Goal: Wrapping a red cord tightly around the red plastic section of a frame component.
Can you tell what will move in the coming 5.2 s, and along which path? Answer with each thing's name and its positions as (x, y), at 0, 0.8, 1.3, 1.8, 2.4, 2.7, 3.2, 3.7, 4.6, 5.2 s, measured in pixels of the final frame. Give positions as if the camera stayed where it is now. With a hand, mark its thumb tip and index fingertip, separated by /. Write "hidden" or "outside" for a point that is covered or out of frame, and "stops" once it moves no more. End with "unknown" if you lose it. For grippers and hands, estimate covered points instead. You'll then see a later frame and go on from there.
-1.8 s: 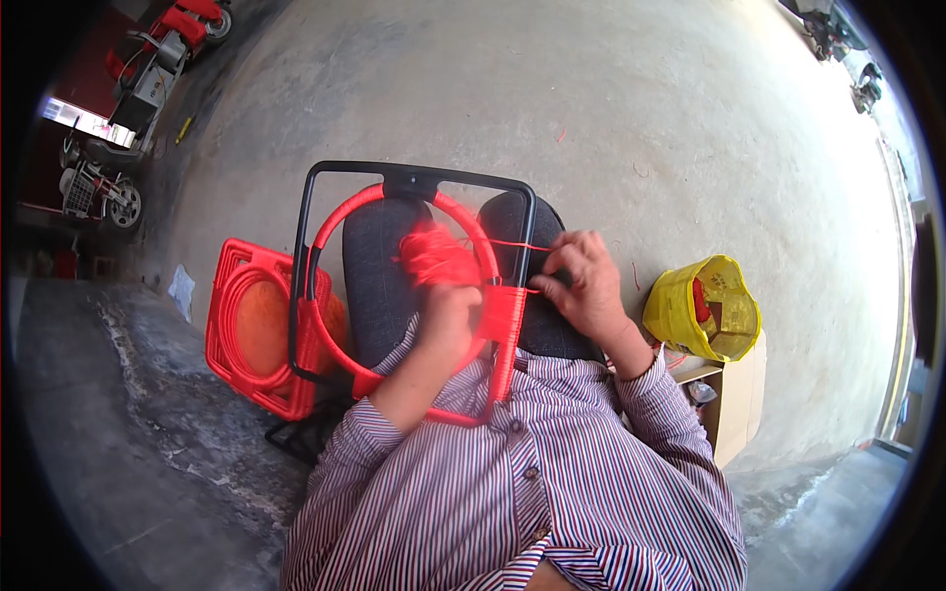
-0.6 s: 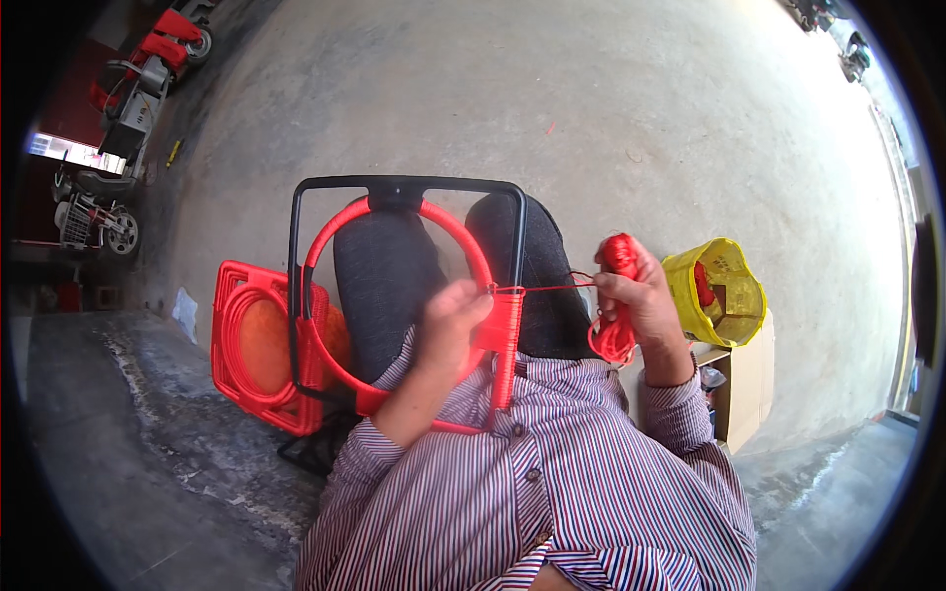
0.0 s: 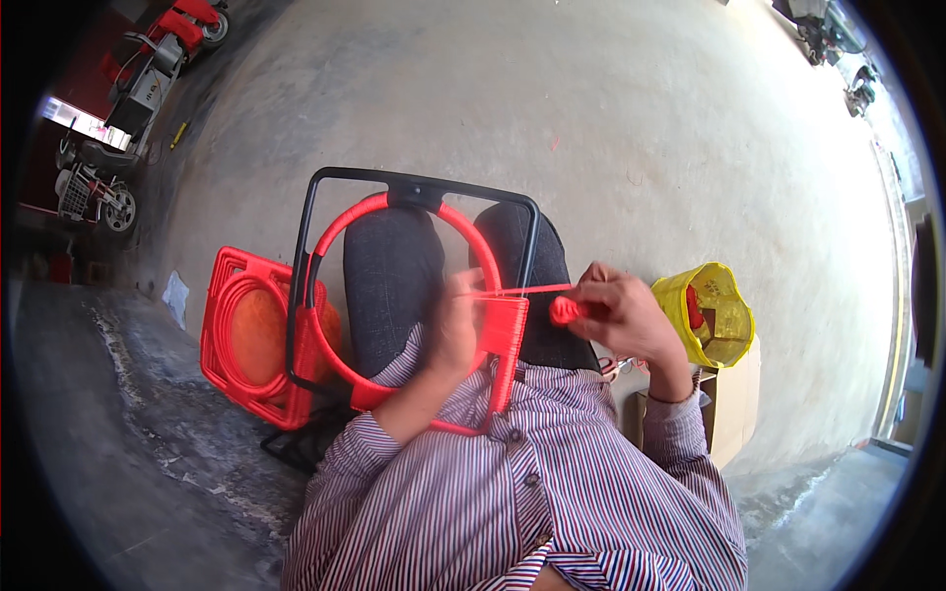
bundle of red cord: (576, 312) (468, 276) (706, 283) (588, 304) (551, 318) (549, 327) (547, 323) (585, 312) (552, 307) (552, 308)
left hand: (458, 279)/(480, 271) (475, 304)/(483, 288) (468, 276)/(480, 267) (477, 302)/(503, 287) (484, 304)/(504, 294) (481, 311)/(499, 297) (482, 307)/(501, 293) (480, 296)/(501, 288) (478, 286)/(490, 284) (480, 285)/(480, 280)
right hand: (575, 333)/(568, 312) (501, 315)/(497, 275) (743, 258)/(727, 253) (558, 283)/(558, 288) (533, 296)/(536, 299) (524, 313)/(529, 315) (523, 307)/(527, 310) (586, 279)/(573, 280) (520, 295)/(528, 304) (519, 297)/(529, 306)

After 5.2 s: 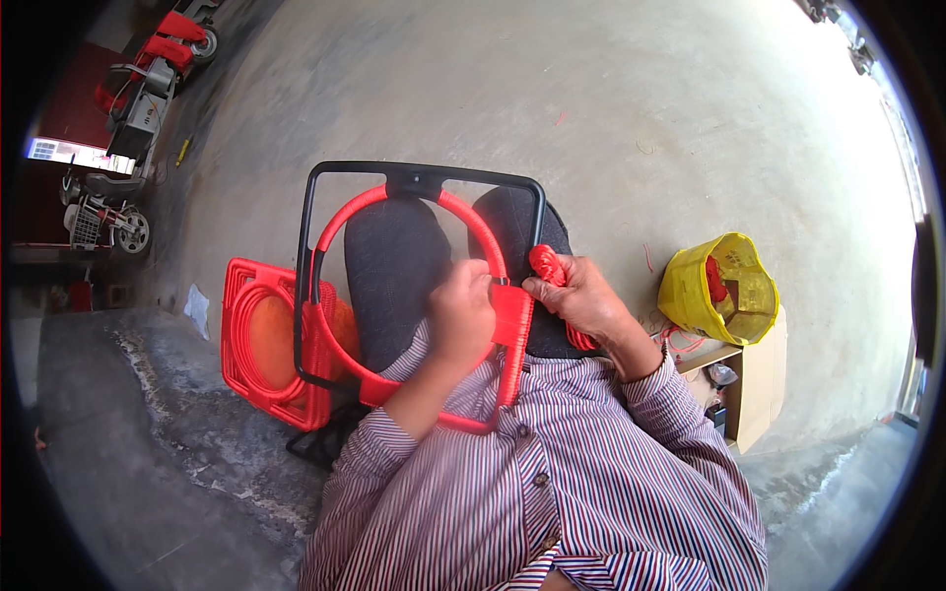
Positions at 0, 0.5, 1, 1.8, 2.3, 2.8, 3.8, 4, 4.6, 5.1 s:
bundle of red cord: (562, 293) (630, 268) (674, 258) (465, 252) (601, 264) (596, 294) (598, 334) (560, 316) (537, 242) (742, 276)
left hand: (486, 273)/(486, 269) (488, 275)/(501, 271) (490, 278)/(500, 271) (494, 296)/(502, 264) (494, 285)/(507, 261) (501, 293)/(508, 279) (463, 260)/(513, 260) (469, 267)/(513, 264) (482, 297)/(461, 253) (464, 260)/(486, 245)
right hand: (527, 283)/(538, 292) (617, 232)/(611, 237) (684, 229)/(681, 225) (524, 306)/(529, 278) (655, 264)/(631, 238) (578, 277)/(578, 254) (606, 341)/(596, 319) (547, 317)/(536, 267) (555, 256)/(551, 243) (755, 245)/(751, 246)

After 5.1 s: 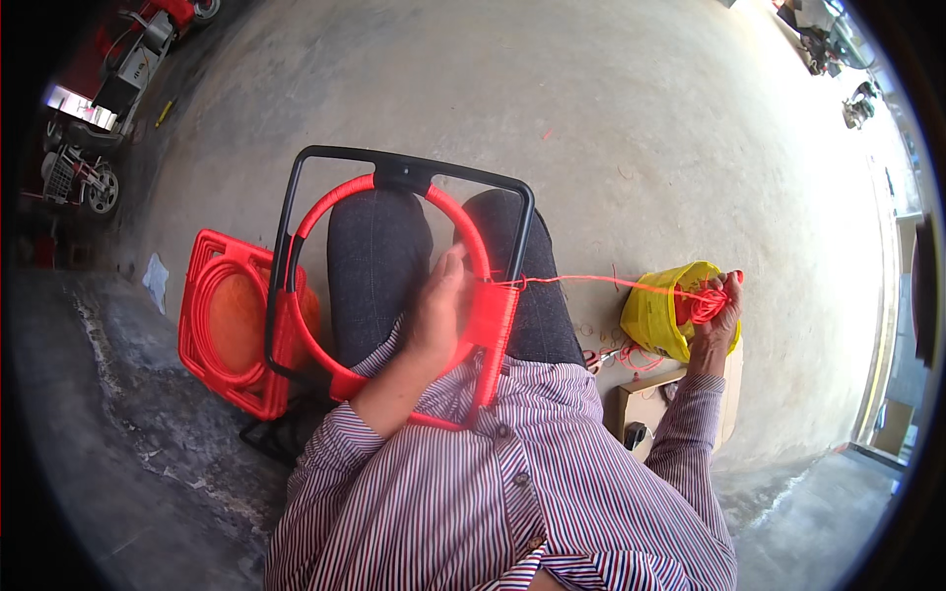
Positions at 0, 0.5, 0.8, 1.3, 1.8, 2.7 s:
bundle of red cord: (709, 300) (577, 303) (570, 328) (490, 257) (435, 251) (560, 296)
left hand: (450, 258)/(470, 246) (468, 289)/(495, 275) (470, 291)/(492, 280) (454, 265)/(455, 238) (472, 293)/(479, 262) (468, 268)/(486, 271)
right hand: (725, 273)/(720, 274) (555, 279)/(564, 289) (554, 315)/(561, 321) (521, 267)/(520, 240) (507, 300)/(519, 280) (536, 290)/(540, 279)

